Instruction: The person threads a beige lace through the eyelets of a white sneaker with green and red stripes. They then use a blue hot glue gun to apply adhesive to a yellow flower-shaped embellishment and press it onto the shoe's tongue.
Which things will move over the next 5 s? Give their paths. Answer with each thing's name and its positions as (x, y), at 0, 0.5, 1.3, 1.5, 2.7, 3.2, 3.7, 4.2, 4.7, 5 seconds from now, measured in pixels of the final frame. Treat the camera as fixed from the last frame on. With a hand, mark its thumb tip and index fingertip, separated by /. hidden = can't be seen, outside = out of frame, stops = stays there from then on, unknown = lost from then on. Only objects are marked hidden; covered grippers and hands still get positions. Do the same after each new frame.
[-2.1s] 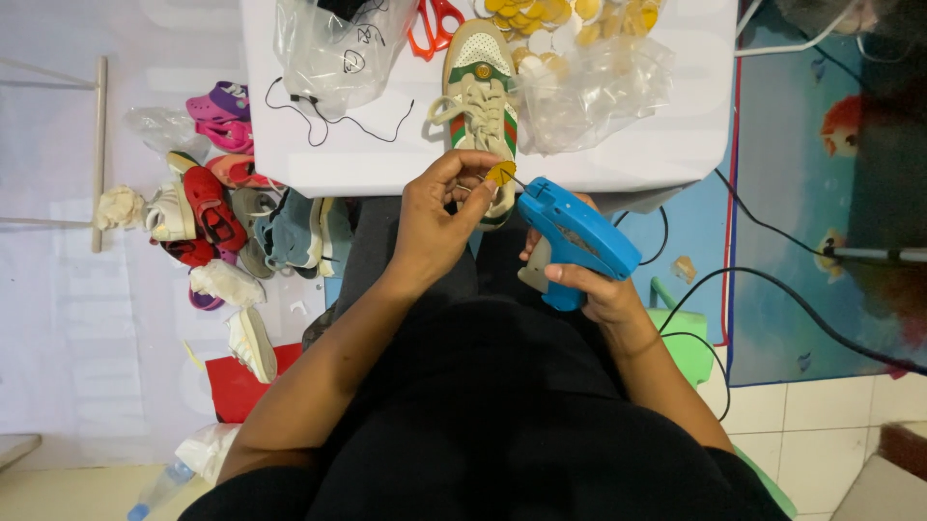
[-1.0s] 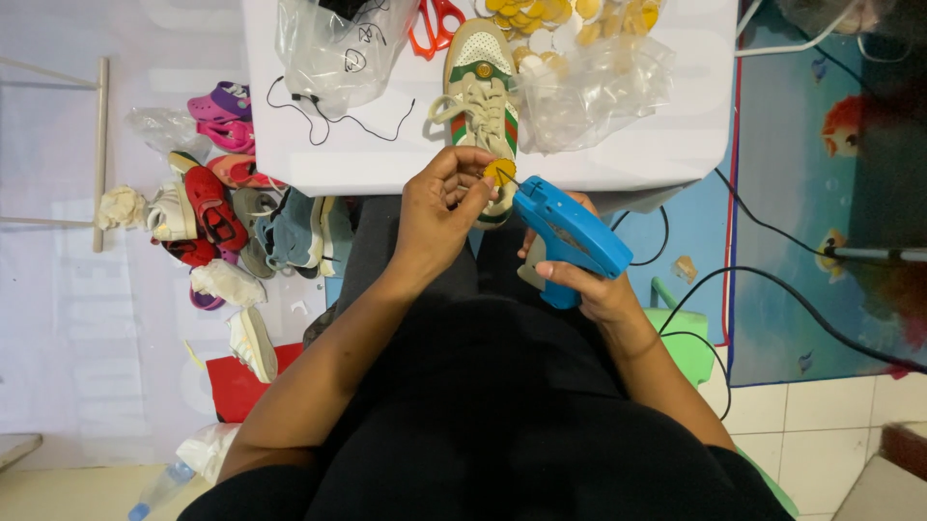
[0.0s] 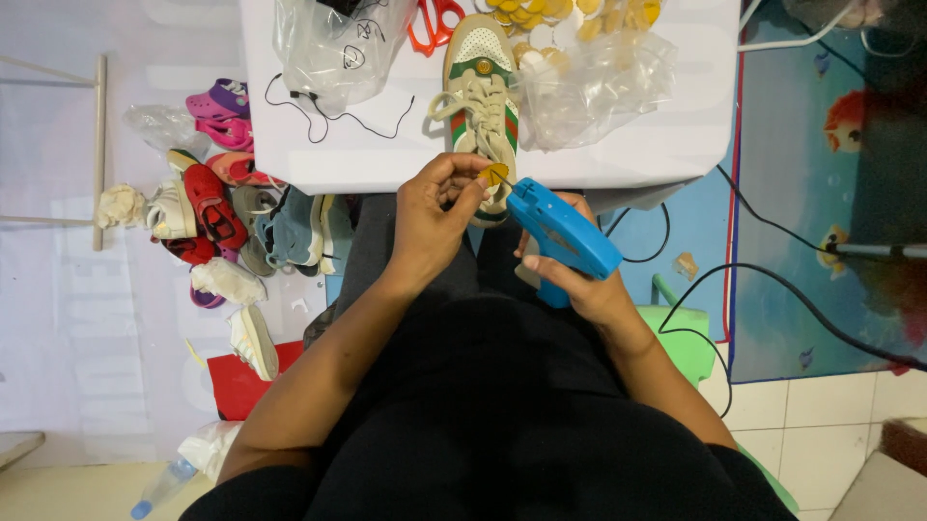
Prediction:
right hand: (523, 262)/(537, 202) (517, 262)/(534, 206) (516, 262)/(533, 202) (515, 262)/(532, 202) (514, 261)/(531, 205) (507, 261)/(526, 208) stops

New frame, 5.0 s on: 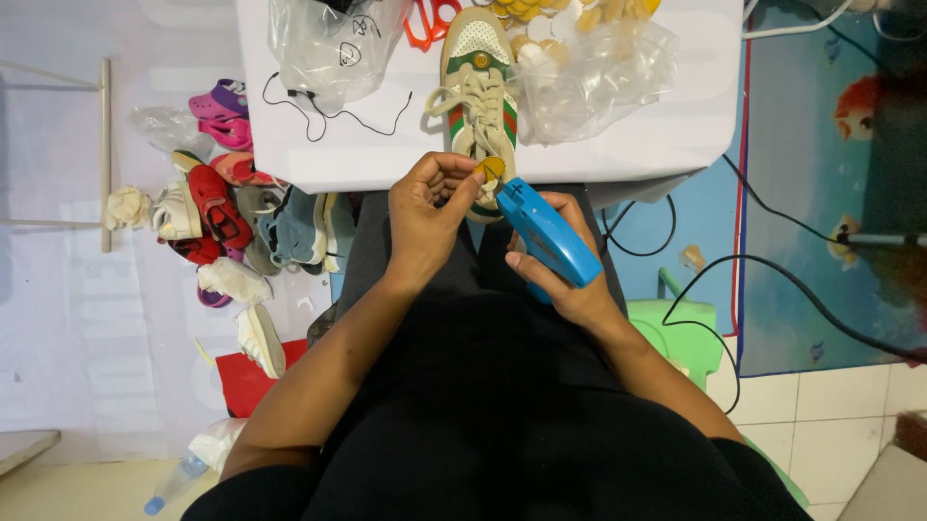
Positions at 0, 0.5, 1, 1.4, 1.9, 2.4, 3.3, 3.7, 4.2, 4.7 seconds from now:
blue tagging gun: (549, 234) (547, 236) (548, 243) (545, 245) (541, 249) (536, 250) (528, 252) (528, 247) (529, 250) (522, 258)
yellow flower-shaped tag: (492, 168) (491, 169) (495, 175) (494, 176) (494, 178) (492, 181) (492, 182) (490, 177) (489, 184) (486, 190)
right hand: (504, 256)/(522, 202) (503, 255)/(521, 201) (504, 259)/(523, 207) (504, 260)/(523, 209) (503, 258)/(524, 205) (488, 273)/(509, 182) (496, 265)/(512, 179) (492, 264)/(510, 178) stops

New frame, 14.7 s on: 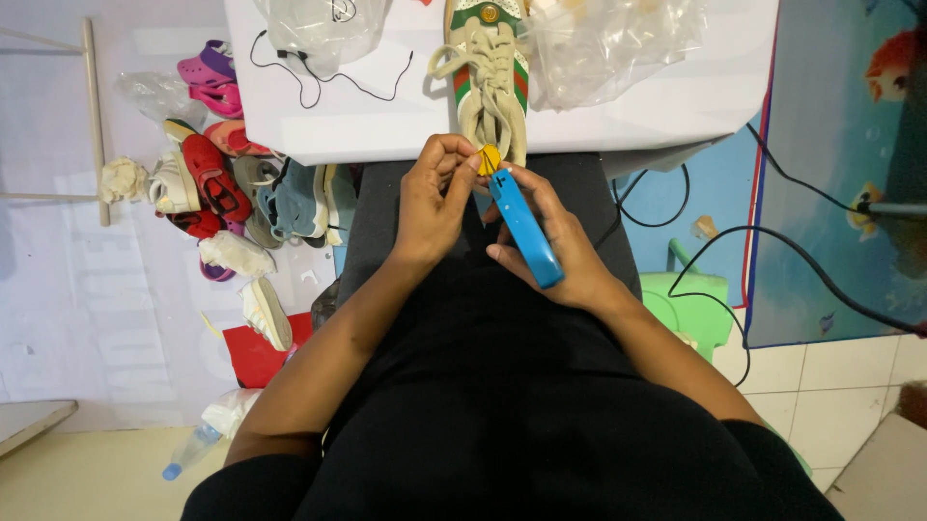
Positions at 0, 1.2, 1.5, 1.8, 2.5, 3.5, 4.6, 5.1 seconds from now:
blue tagging gun: (526, 229) (529, 236) (537, 227) (536, 218) (542, 222) (550, 242) (570, 248) (580, 248)
yellow flower-shaped tag: (488, 159) (488, 165) (498, 169) (498, 158) (497, 168) hidden (494, 214) (505, 224)
left hand: (474, 156)/(474, 152) (473, 161)/(480, 154) (488, 177)/(495, 168) (487, 165)/(492, 153) (490, 173)/(495, 171) (495, 194)/(504, 180) (498, 204)/(509, 203) (515, 218)/(511, 212)
right hand: (495, 251)/(506, 167) (498, 251)/(505, 168) (505, 241)/(512, 164) (493, 238)/(507, 147) (500, 241)/(510, 151) (504, 270)/(504, 169) (529, 294)/(506, 193) (537, 288)/(510, 187)

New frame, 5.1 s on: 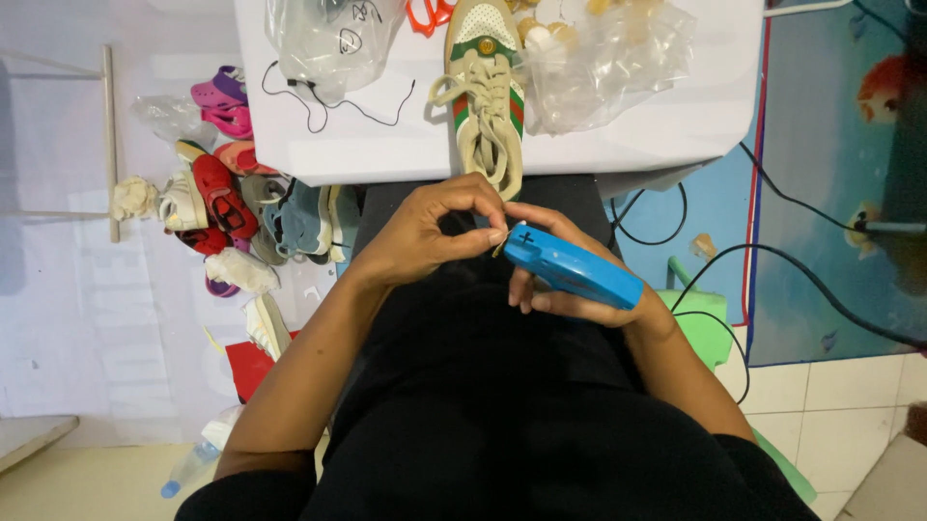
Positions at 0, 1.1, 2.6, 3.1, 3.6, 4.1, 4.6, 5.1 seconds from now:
blue tagging gun: (571, 268) (538, 248) (624, 172) (684, 116) (684, 106) (685, 114) stops
yellow flower-shaped tag: (500, 245) hidden (487, 179) (485, 183) (490, 193) (514, 201) (514, 208) (509, 210)
left hand: (508, 239)/(505, 233) (488, 197)/(492, 193) (467, 173)/(471, 169) (469, 177)/(474, 171) (477, 189)/(483, 183) (501, 192)/(507, 188) (430, 131)/(434, 125) (391, 119)/(391, 121)
right hand: (530, 306)/(504, 209) (505, 273)/(503, 186) (571, 189)/(648, 118) (668, 161)/(740, 90) (670, 136)/(732, 77) (537, 207)/(526, 189) (529, 205)/(524, 205) (523, 207)/(516, 209)

